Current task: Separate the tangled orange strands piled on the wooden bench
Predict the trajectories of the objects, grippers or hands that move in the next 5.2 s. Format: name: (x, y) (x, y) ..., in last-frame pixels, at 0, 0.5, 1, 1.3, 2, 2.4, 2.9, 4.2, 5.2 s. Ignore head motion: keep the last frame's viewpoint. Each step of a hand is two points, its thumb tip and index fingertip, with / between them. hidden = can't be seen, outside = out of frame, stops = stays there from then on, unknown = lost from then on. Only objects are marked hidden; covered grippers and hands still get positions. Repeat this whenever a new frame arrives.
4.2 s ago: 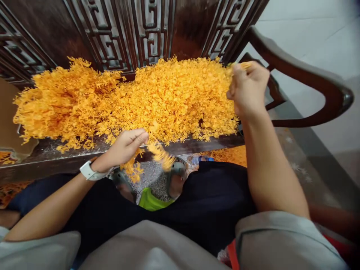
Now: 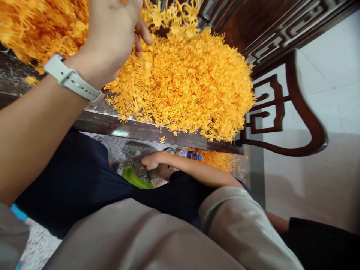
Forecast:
orange branching plastic sprig: (160, 15) (144, 42) (157, 68) (160, 66) (245, 54) (228, 52) outside (168, 73) (184, 98)
left hand: outside (149, 20)/(147, 27) (168, 36)/(159, 43) (171, 37)/(162, 47) (246, 62)/(230, 71) (231, 57)/(208, 75) (214, 4)/(189, 41) (202, 26)/(181, 53) (213, 79)/(191, 91)

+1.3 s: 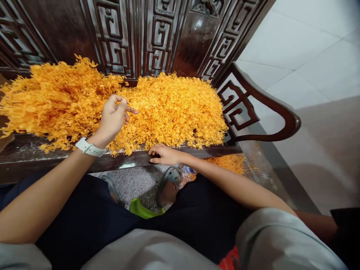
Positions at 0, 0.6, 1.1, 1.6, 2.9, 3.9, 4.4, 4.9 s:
orange branching plastic sprig: (127, 114) (169, 96) (161, 96) (134, 78) (127, 120) (141, 131) (145, 119) (143, 136)
left hand: (128, 98)/(125, 104) (170, 100)/(167, 105) (163, 99)/(155, 111) (133, 88)/(129, 104) (134, 95)/(133, 106) (152, 116)/(146, 124) (153, 110)/(136, 121) (154, 116)/(147, 127)
right hand: (151, 162)/(151, 159) (184, 65)/(175, 81) (174, 64)/(171, 83) unknown

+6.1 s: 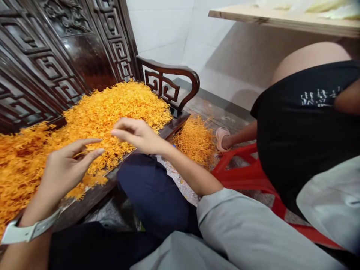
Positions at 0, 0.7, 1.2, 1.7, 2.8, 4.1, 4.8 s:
orange branching plastic sprig: (93, 169) (38, 153) (47, 153) (55, 147) (30, 146) (2, 158) (30, 140)
left hand: (101, 150)/(98, 144) (38, 98)/(55, 98) (1, 114)/(27, 108) (48, 132)/(43, 151) (27, 139)/(35, 149) outside (31, 135)/(36, 142)
right hand: (117, 135)/(123, 137) (141, 150)/(141, 153) (32, 146)/(58, 150) (61, 148)/(66, 151) (2, 191)/(35, 189) (54, 144)/(60, 156) (47, 171)/(52, 171)

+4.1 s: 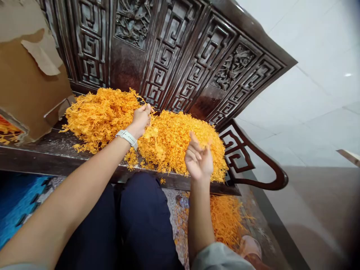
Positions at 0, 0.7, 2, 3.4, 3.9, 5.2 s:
orange branching plastic sprig: (148, 114) (167, 118) (157, 118) (158, 122) (144, 108) (147, 104)
left hand: (151, 105)/(153, 112) (169, 116)/(170, 123) (162, 105)/(163, 113) (155, 101)/(157, 106) (134, 85)/(141, 95) (153, 94)/(148, 101)
right hand: (208, 148)/(192, 152) (172, 148)/(169, 149) (163, 146)/(163, 147) (171, 161)/(165, 181) unknown

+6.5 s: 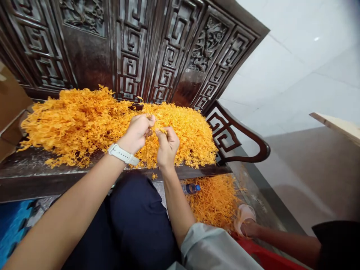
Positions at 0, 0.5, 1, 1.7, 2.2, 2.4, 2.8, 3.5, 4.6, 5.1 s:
orange branching plastic sprig: (150, 119) (125, 99) (149, 109) (138, 107) (153, 128) (149, 133) (134, 122) (144, 125) (138, 128) (124, 105)
left hand: (157, 127)/(153, 123) (130, 95)/(127, 100) (162, 114)/(157, 117) (149, 100)/(149, 110) (151, 101)/(156, 113) (143, 104)/(150, 111) (127, 97)/(134, 107) (144, 99)/(147, 111) (140, 109)/(139, 113) (126, 93)/(125, 101)
right hand: (158, 129)/(159, 136) (174, 144)/(171, 143) (170, 127)/(168, 127) (181, 135)/(179, 134) (169, 152)/(169, 142) (160, 148)/(157, 153) (165, 217)/(166, 216) (152, 142)/(152, 147) (142, 156)/(139, 165) (143, 248)/(149, 241)

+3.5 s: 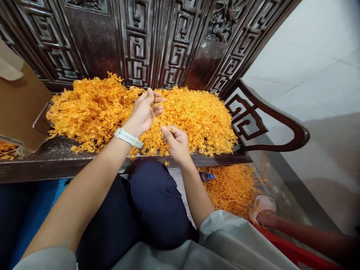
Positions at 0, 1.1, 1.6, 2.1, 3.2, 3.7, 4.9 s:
orange branching plastic sprig: (153, 111) (147, 115) (132, 91) (140, 98) (126, 98) (100, 91) (177, 145)
left hand: (152, 81)/(157, 95) (149, 93)/(148, 98) (133, 77)/(133, 85) (137, 81)/(139, 86) (124, 88)/(121, 89) (98, 78)/(99, 84) (163, 115)/(167, 108)
right hand: (162, 128)/(163, 134) (152, 143)/(149, 151) (155, 226)/(161, 220) (157, 130)/(155, 123) (171, 115)/(170, 107) (141, 176)/(146, 185) (187, 143)/(185, 145)

